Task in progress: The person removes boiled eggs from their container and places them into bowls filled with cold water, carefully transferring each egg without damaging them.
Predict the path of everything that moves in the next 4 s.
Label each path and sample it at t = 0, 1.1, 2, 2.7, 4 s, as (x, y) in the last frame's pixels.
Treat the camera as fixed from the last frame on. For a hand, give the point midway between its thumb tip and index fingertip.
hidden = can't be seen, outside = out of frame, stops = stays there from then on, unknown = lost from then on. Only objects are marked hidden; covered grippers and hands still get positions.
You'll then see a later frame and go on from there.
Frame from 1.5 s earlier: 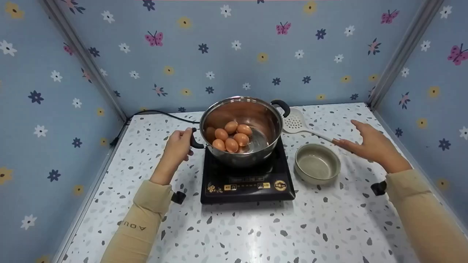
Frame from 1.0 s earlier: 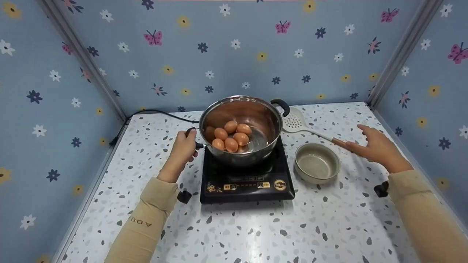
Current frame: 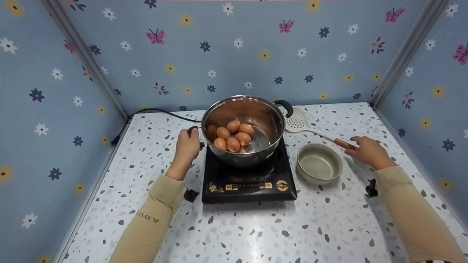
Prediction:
right hand: (343, 142) (343, 145) (339, 146) (333, 144) (329, 146)

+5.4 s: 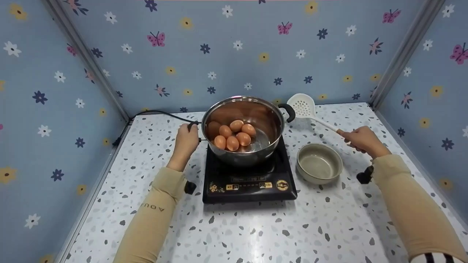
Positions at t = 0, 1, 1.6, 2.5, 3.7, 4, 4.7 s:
white slotted spoon with wooden handle: (316, 119) (321, 100) (322, 93) (308, 92) (282, 105) (275, 109) (266, 118)
right hand: (335, 134) (342, 116) (347, 109) (339, 107) (313, 114) (307, 116) (295, 121)

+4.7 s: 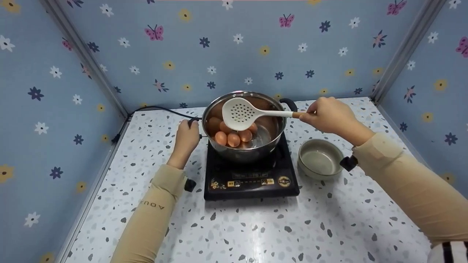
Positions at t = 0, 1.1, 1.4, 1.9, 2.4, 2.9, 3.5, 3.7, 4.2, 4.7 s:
white slotted spoon with wooden handle: (268, 113) (260, 116) (264, 118) (264, 127) (264, 133) (262, 135) (261, 131) (263, 129) (274, 119) (280, 112)
brown egg: (233, 140) (233, 140) (233, 140) (233, 140) (229, 141) (224, 142) (233, 130) (240, 126) (246, 114) (261, 106)
right hand: (297, 116) (290, 120) (296, 121) (297, 125) (294, 129) (294, 130) (295, 130) (297, 129) (307, 124) (315, 119)

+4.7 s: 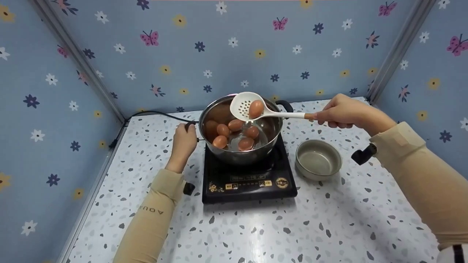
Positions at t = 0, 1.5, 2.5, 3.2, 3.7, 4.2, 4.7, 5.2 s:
white slotted spoon with wooden handle: (276, 114) (310, 94) (324, 101) (326, 114) (327, 125) (331, 138) (335, 147) (341, 153)
brown egg: (256, 109) (293, 86) (308, 92) (309, 106) (310, 118) (312, 131) (315, 142) (316, 151)
right hand: (310, 120) (340, 105) (353, 114) (355, 128) (357, 137) (364, 146) (372, 153) (379, 155)

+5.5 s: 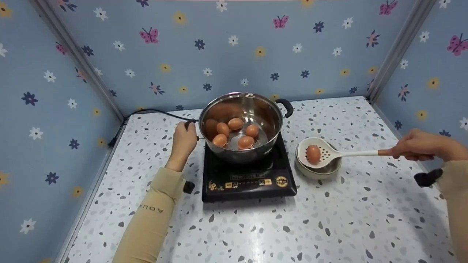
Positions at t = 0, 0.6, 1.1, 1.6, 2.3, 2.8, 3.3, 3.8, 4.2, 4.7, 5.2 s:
white slotted spoon with wooden handle: (343, 153) (344, 149) (346, 127) (349, 103) (338, 96) (326, 97) (319, 101) (309, 102) (297, 101) (284, 106) (278, 111)
brown egg: (313, 154) (308, 163) stops
right hand: (382, 154) (381, 146) (386, 132) (385, 116) (368, 114) (357, 116) (350, 119) (342, 119) (333, 113) (320, 113) (311, 113)

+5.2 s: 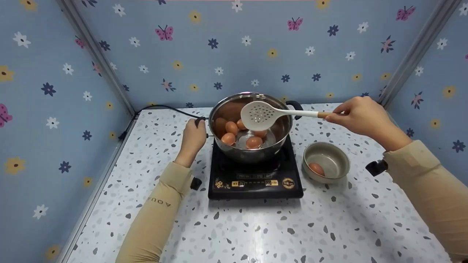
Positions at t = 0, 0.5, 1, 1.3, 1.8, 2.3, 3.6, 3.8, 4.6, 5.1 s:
white slotted spoon with wooden handle: (288, 113) (285, 115) (283, 115) (282, 117) (277, 127) (275, 134) (271, 132) (273, 131) (288, 122) (297, 116)
brown egg: (254, 142) (254, 142) (254, 142) (254, 142) hidden hidden (239, 137) (240, 135) (254, 121) (263, 112)
right hand: (322, 116) (318, 115) (314, 114) (313, 115) (308, 119) (304, 123) (309, 128) (311, 128) (325, 126) (335, 121)

